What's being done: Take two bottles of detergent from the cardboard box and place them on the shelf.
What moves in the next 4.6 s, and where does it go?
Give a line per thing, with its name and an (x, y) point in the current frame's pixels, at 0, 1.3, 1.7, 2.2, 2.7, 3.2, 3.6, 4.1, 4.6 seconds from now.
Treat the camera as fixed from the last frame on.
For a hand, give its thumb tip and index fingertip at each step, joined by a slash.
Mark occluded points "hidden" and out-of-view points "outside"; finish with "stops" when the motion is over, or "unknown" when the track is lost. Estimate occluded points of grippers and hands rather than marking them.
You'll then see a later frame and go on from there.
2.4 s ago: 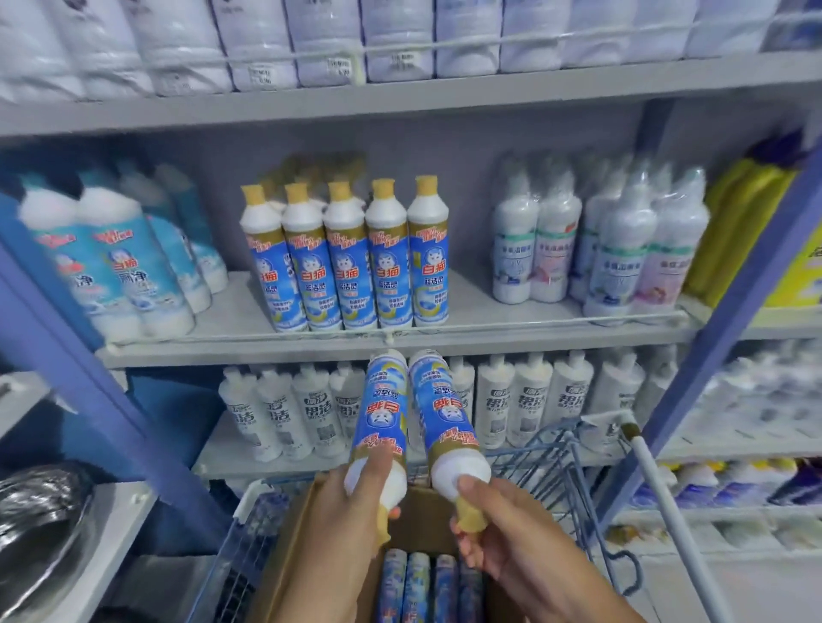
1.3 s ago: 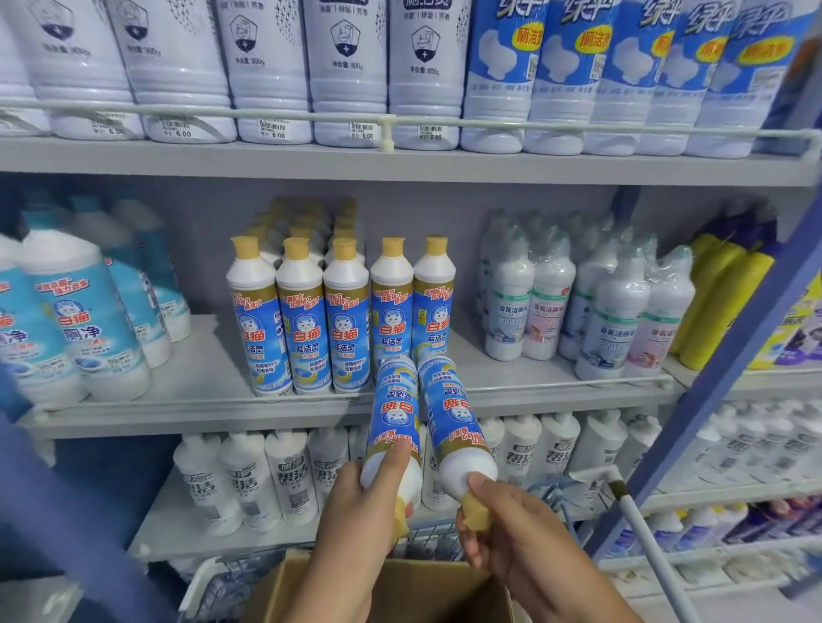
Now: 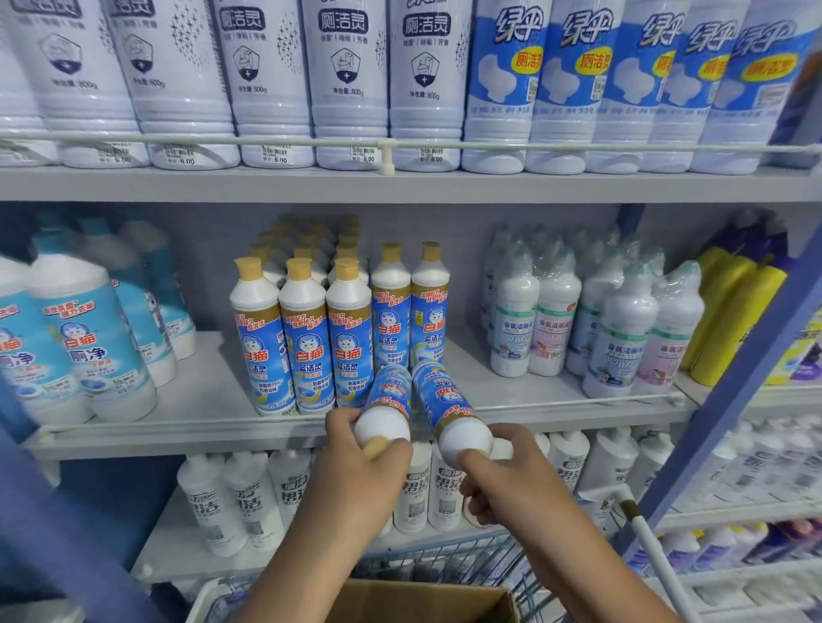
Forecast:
blue-label detergent bottle with yellow cap: (387, 411) (393, 344) stops
blue-label detergent bottle with yellow cap: (450, 414) (435, 341) stops
blue-label detergent bottle with yellow cap: (429, 306) (425, 261) stops
left hand: (398, 438)/(370, 412) (416, 276)/(383, 267) (398, 274)/(410, 256) (413, 281)/(393, 265) (398, 276)/(388, 276) (413, 278)/(390, 260) (418, 277)/(388, 260) (398, 280)/(392, 271) (414, 284)/(387, 262)
right hand: (459, 453)/(473, 433) (431, 264)/(452, 278) (432, 276)/(426, 262) (426, 278)/(448, 279) (429, 274)/(431, 264) (421, 274)/(437, 259) (426, 275)/(443, 271) (430, 278)/(431, 259) (431, 273)/(438, 264)

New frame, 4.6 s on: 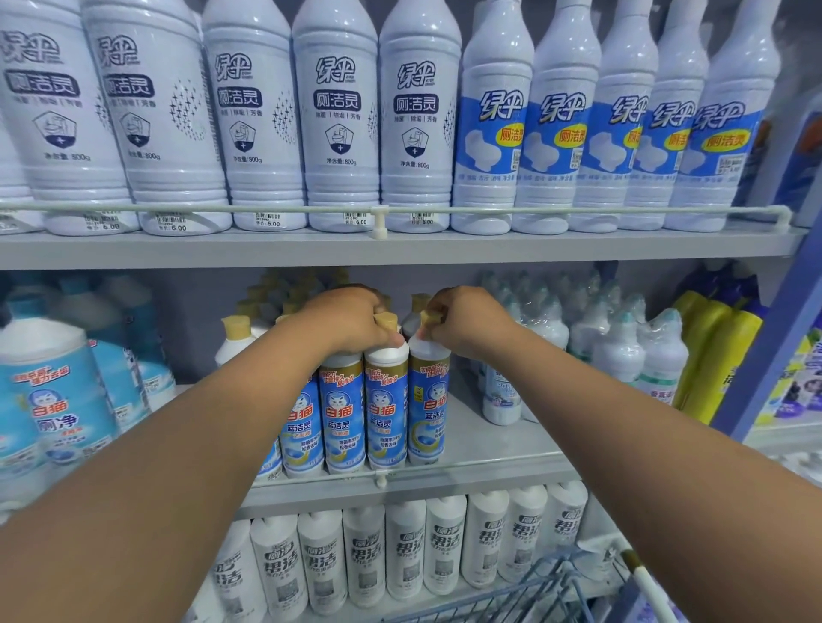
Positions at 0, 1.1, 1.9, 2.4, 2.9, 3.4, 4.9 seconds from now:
left hand: (406, 338)/(379, 316) (408, 335)/(373, 319) outside/(377, 554) outside outside outside outside
right hand: (423, 326)/(429, 316) (418, 338)/(450, 298) outside/(471, 551) outside outside outside outside

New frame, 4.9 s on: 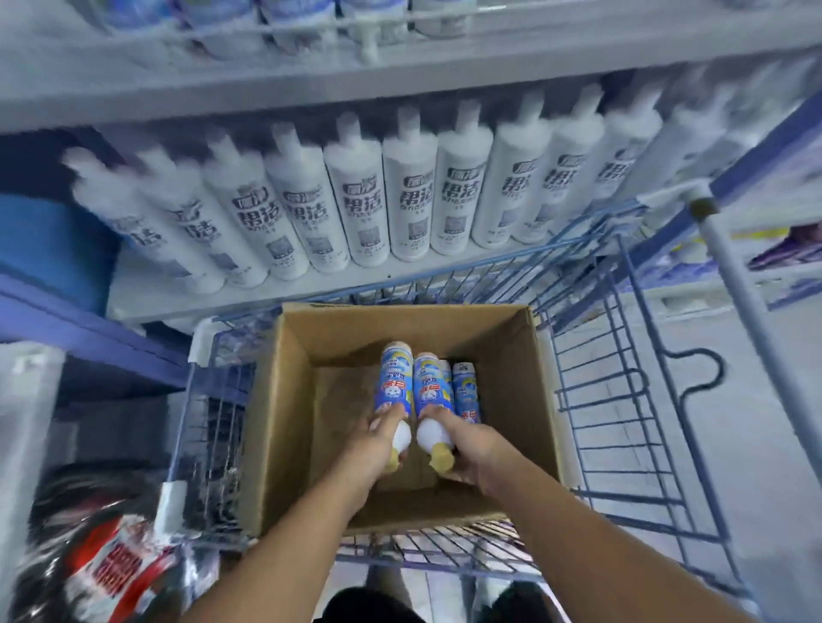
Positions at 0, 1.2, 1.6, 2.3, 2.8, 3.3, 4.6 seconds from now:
blue-label detergent bottle with yellow cap: (375, 15) (375, 15) (375, 15) (375, 15) outside outside hidden
blue-label detergent bottle with yellow cap: (443, 13) (443, 13) (443, 13) (443, 13) outside outside hidden
blue-label detergent bottle with yellow cap: (394, 396) (395, 129) (390, 75) (392, 58) (395, 32) (390, 17) outside
blue-label detergent bottle with yellow cap: (432, 405) (533, 122) (521, 67) (510, 41) (501, 17) (497, 4) outside
left hand: (401, 400)/(398, 417) (415, 81)/(433, 174) outside/(405, 116) outside/(420, 77) outside/(420, 56) outside/(400, 39) outside
right hand: (417, 406)/(427, 426) (627, 70)/(539, 174) outside/(514, 107) outside/(505, 85) outside/(492, 47) outside/(491, 43) outside

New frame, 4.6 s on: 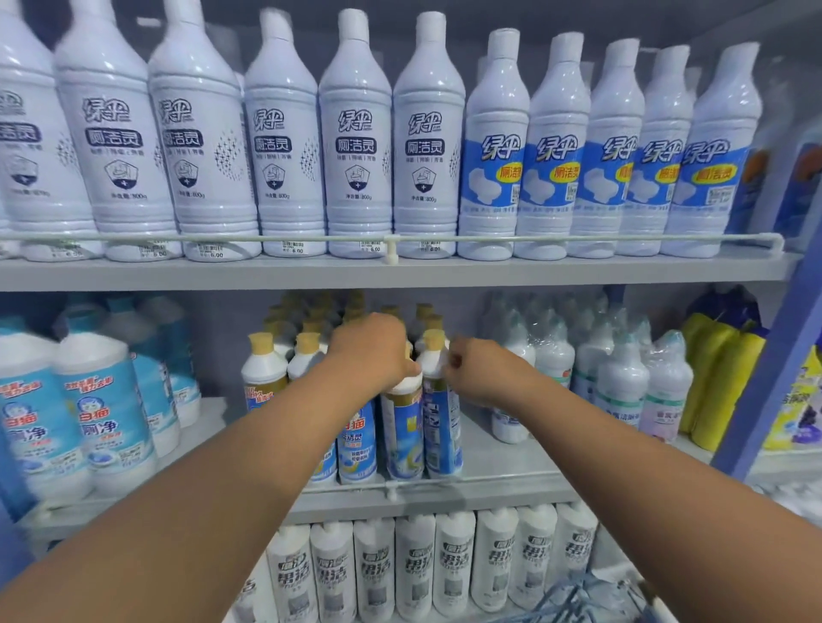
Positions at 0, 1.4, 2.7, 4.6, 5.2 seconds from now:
left hand: (420, 362)/(390, 351) (409, 343)/(416, 338) (403, 356)/(396, 337) unknown
right hand: (445, 359)/(456, 367) (433, 349)/(441, 341) (429, 358)/(432, 339) (414, 310)/(415, 315) (416, 308)/(417, 314)

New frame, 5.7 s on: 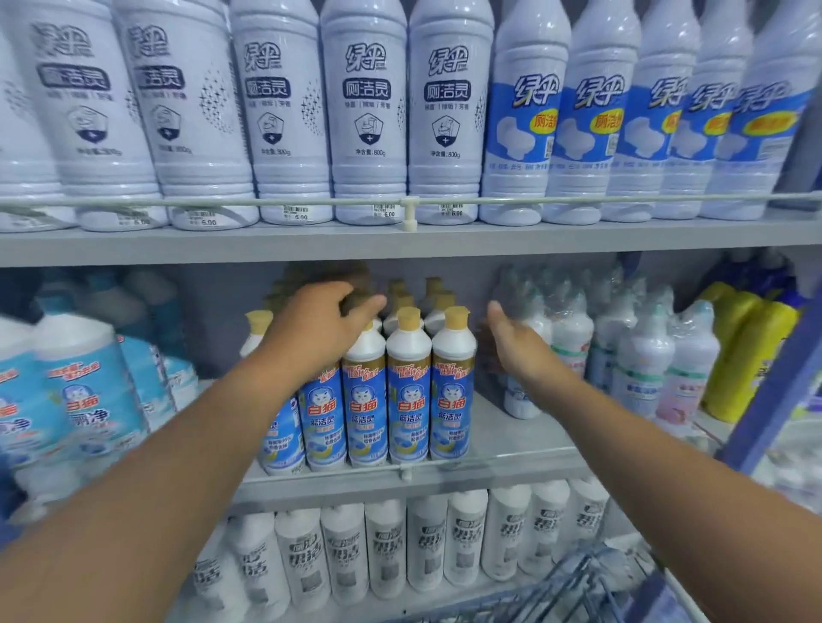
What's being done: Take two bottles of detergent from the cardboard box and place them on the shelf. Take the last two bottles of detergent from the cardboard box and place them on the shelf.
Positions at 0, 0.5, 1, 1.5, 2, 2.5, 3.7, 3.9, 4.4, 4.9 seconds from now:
blue-label detergent bottle with yellow cap: hidden outside outside outside outside outside outside outside outside (414, 544)
blue-label detergent bottle with yellow cap: hidden outside outside outside outside outside outside outside outside (487, 542)
left hand: (381, 299)/(359, 304) (371, 511)/(360, 456) outside outside outside outside outside outside outside (408, 546)/(422, 591)
right hand: (488, 300)/(470, 331) (436, 502)/(457, 459) outside outside outside outside outside outside outside (495, 556)/(481, 584)

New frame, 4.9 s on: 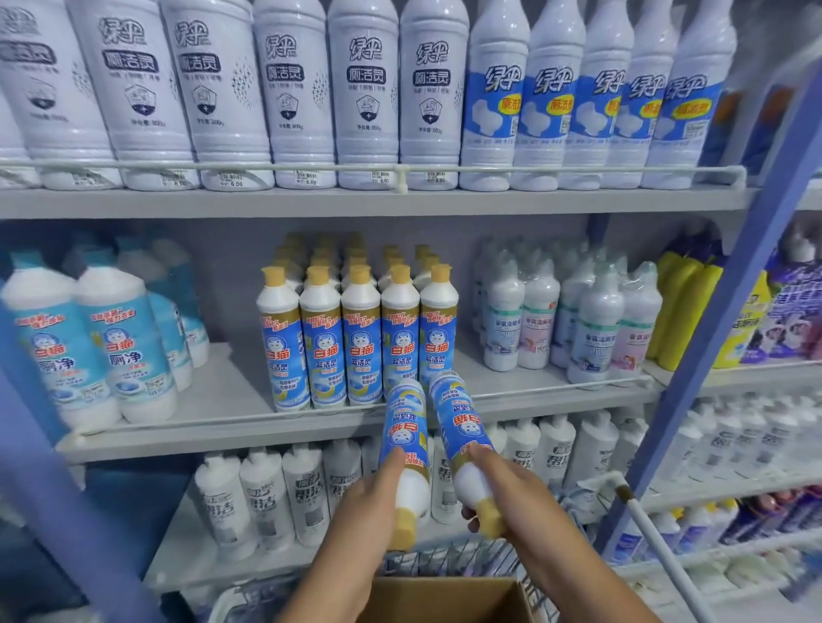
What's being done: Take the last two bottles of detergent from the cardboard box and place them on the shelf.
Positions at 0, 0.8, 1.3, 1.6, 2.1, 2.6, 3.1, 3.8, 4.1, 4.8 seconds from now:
blue-label detergent bottle with yellow cap: (401, 331) (406, 323) (412, 308) (427, 280) (427, 280) hidden hidden hidden hidden hidden
blue-label detergent bottle with yellow cap: (438, 329) (433, 323) (430, 317) (425, 275) stops
blue-label detergent bottle with yellow cap: (406, 450) (410, 432) (405, 416) (402, 401) (404, 350) (408, 342) (407, 340) (404, 341) stops
blue-label detergent bottle with yellow cap: (464, 443) (462, 426) (458, 410) (465, 389) (453, 349) (444, 336) (448, 333) (441, 336) stops
left hand: (402, 443)/(412, 478) (413, 418)/(420, 448) (435, 412)/(407, 418) (412, 429)/(396, 391) (406, 308)/(382, 314) (425, 276)/(407, 265) (415, 275)/(414, 268) (423, 285)/(402, 270) (415, 283)/(403, 271) (409, 285)/(400, 265)
right hand: (469, 448)/(459, 473) (468, 426)/(457, 451) (451, 427)/(464, 406) (461, 417)/(474, 378) (445, 317)/(448, 325) (432, 279)/(441, 295) (439, 271)/(460, 275) (438, 273)/(446, 276) (430, 272)/(446, 273) (430, 279)/(441, 271)

